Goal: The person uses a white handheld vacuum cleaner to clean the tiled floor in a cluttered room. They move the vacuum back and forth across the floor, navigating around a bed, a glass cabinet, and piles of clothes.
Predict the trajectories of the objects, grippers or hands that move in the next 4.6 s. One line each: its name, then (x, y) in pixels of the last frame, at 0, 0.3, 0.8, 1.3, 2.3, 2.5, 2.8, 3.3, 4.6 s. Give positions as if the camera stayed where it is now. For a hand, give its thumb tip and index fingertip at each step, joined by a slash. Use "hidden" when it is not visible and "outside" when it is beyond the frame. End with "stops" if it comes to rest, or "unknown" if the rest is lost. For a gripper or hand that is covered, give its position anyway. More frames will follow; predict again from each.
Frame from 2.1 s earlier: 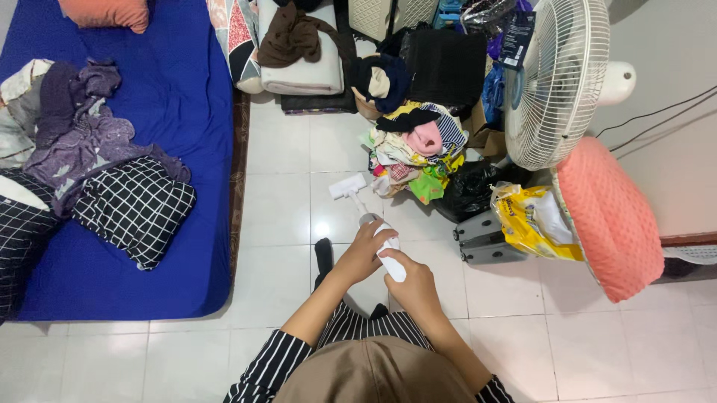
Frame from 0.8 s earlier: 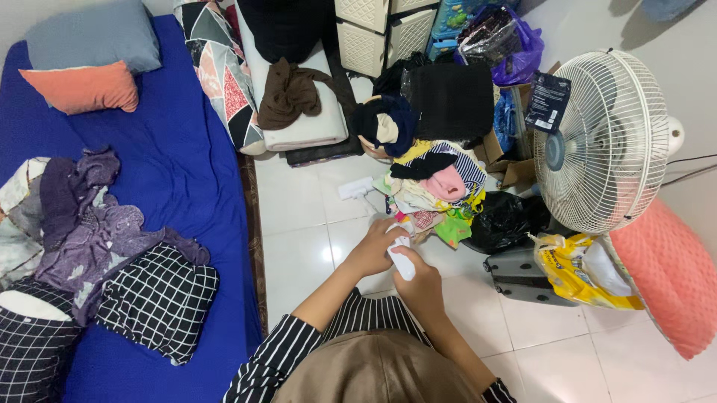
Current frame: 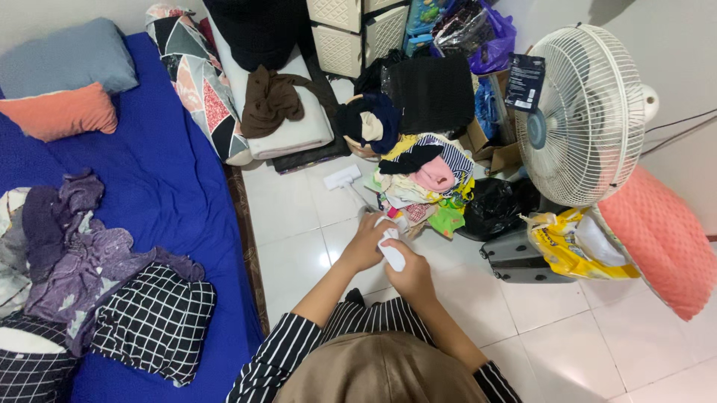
white handheld stick vacuum cleaner: (371, 214) (372, 214) (378, 212) (440, 224) (414, 220) (392, 220) (361, 204) (324, 191) (483, 293)
left hand: (388, 249)/(394, 228) (390, 250)/(396, 225) (398, 243)/(405, 217) (461, 242)/(458, 209) (438, 239)/(432, 212) (414, 247)/(410, 217) (384, 228)/(380, 200) (353, 217)/(346, 192) (507, 288)/(488, 267)
right hand: (388, 262)/(385, 242) (391, 266)/(387, 247) (407, 257)/(398, 239) (486, 247)/(471, 231) (459, 247)/(445, 237) (437, 251)/(421, 242) (403, 233)/(388, 223) (368, 220)/(352, 211) (548, 296)/(531, 295)

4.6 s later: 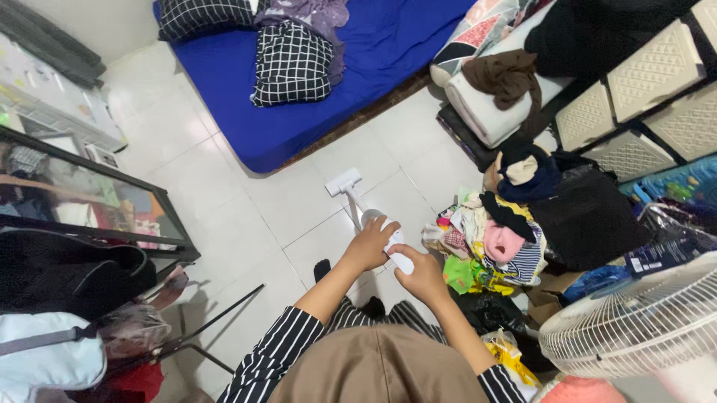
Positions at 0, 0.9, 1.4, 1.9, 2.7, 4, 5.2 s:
white handheld stick vacuum cleaner: (372, 219) (339, 241) (335, 259) (312, 269) (264, 253) (270, 221) (222, 197)
left hand: (388, 253)/(398, 224) (370, 268)/(365, 237) (371, 278)/(361, 247) (350, 277)/(335, 253) (294, 261)/(273, 237) (298, 243)/(293, 216) (255, 224)/(245, 197)
right hand: (398, 268)/(391, 251) (380, 283)/(368, 266) (386, 289)/(369, 276) (363, 292)/(342, 282) (303, 261)/(283, 259) (305, 248)/(291, 236) (253, 227)/(237, 217)

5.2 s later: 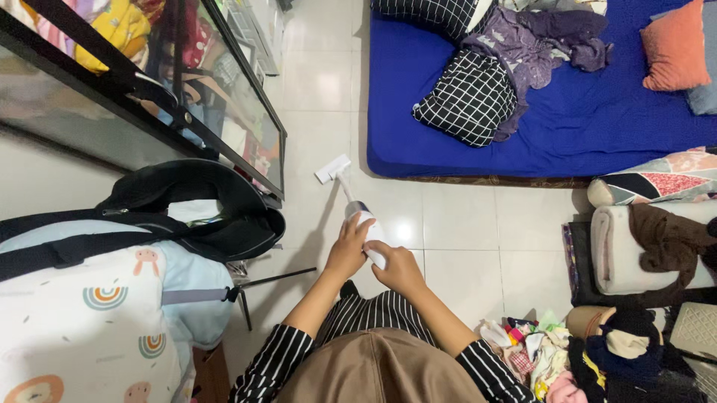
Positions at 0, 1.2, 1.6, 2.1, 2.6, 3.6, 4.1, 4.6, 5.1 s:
white handheld stick vacuum cleaner: (356, 212) (414, 221) (398, 219) (395, 204) (370, 203) (457, 142) (460, 142) (505, 134) (531, 159)
left hand: (364, 248)/(372, 220) (448, 237)/(431, 216) (429, 232)/(412, 212) (430, 211)/(410, 192) (406, 206)/(384, 192) (480, 133)/(457, 128) (475, 142)/(452, 131) (518, 130)/(497, 117) (551, 154)/(531, 144)
right hand: (374, 265)/(365, 246) (476, 245)/(455, 235) (456, 241)/(437, 234) (458, 207)/(437, 204) (434, 196)/(411, 198) (506, 121)/(489, 125) (510, 118)/(494, 124) (547, 113)/(533, 115) (595, 145)/(578, 146)

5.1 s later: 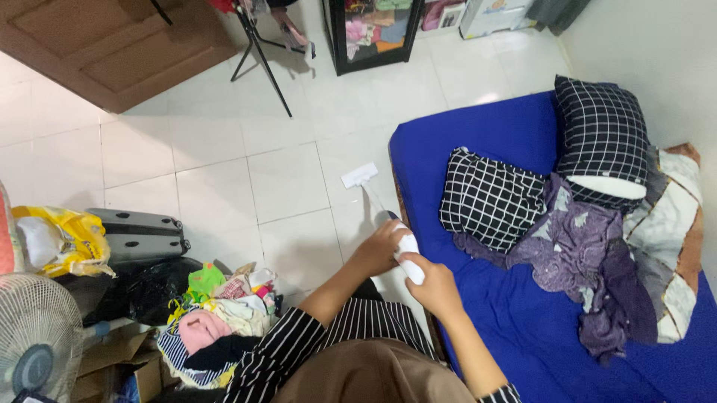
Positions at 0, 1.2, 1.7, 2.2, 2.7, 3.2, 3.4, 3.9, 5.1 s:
white handheld stick vacuum cleaner: (385, 221) (432, 298) (430, 290) (420, 296) (433, 307) (393, 289) (404, 282) (297, 260) (257, 226)
left hand: (403, 260)/(409, 231) (465, 327)/(459, 289) (461, 310)/(448, 281) (454, 309)/(435, 278) (471, 317)/(448, 287) (427, 298)/(408, 272) (448, 290)/(425, 262) (342, 266)/(319, 244) (300, 238)/(281, 217)
right hand: (407, 277)/(401, 256) (492, 348)/(475, 331) (485, 335)/(472, 325) (484, 324)/(467, 317) (503, 337)/(485, 330) (455, 316)/(435, 309) (472, 306)/(451, 299) (358, 277)/(335, 275) (309, 244)/(289, 237)

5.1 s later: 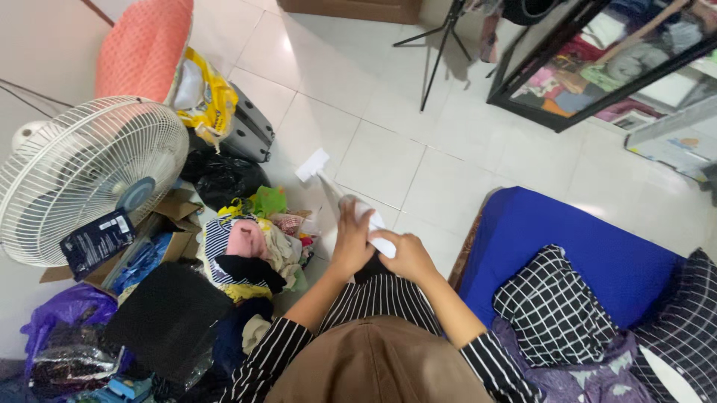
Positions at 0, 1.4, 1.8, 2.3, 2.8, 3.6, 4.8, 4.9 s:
white handheld stick vacuum cleaner: (348, 206) (336, 81) (335, 64) (279, 26) (229, 19) (320, 45) (265, 51) (255, 48)
left hand: (372, 239)/(371, 211) (353, 114)/(362, 96) (363, 98)/(370, 78) (308, 61)/(310, 44) (256, 61)/(255, 43) (355, 81)/(355, 61) (296, 88)/(291, 66) (286, 86)/(280, 63)
right hand: (383, 254)/(370, 237) (370, 117)/(358, 102) (379, 98)/(367, 83) (318, 52)/(306, 41) (261, 46)/(246, 37) (368, 66)/(355, 57) (296, 71)/(295, 61) (285, 68)/(285, 58)

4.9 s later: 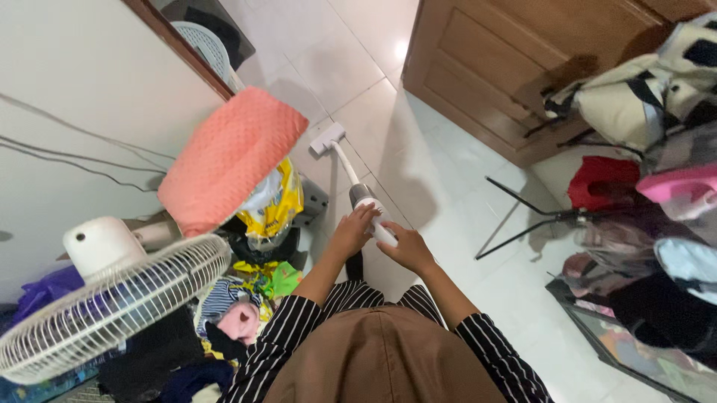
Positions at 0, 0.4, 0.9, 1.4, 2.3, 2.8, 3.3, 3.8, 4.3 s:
white handheld stick vacuum cleaner: (361, 195) (338, 173) (370, 205) (411, 261) (373, 201) (335, 165) (387, 211) (443, 299) (450, 270)
left hand: (371, 237)/(377, 214) (350, 216)/(355, 193) (387, 248)/(394, 222) (431, 303)/(440, 278) (383, 241)/(391, 218) (345, 206)/(355, 180) (387, 252)/(407, 237) (428, 341)/(455, 335) (427, 306)/(456, 304)
right hand: (379, 245)/(384, 224) (356, 221)/(361, 203) (399, 254)/(403, 235) (448, 320)/(449, 297) (396, 249)/(398, 230) (352, 207)/(355, 192) (400, 263)/(405, 245) (445, 364)/(457, 349) (449, 325)/(463, 315)

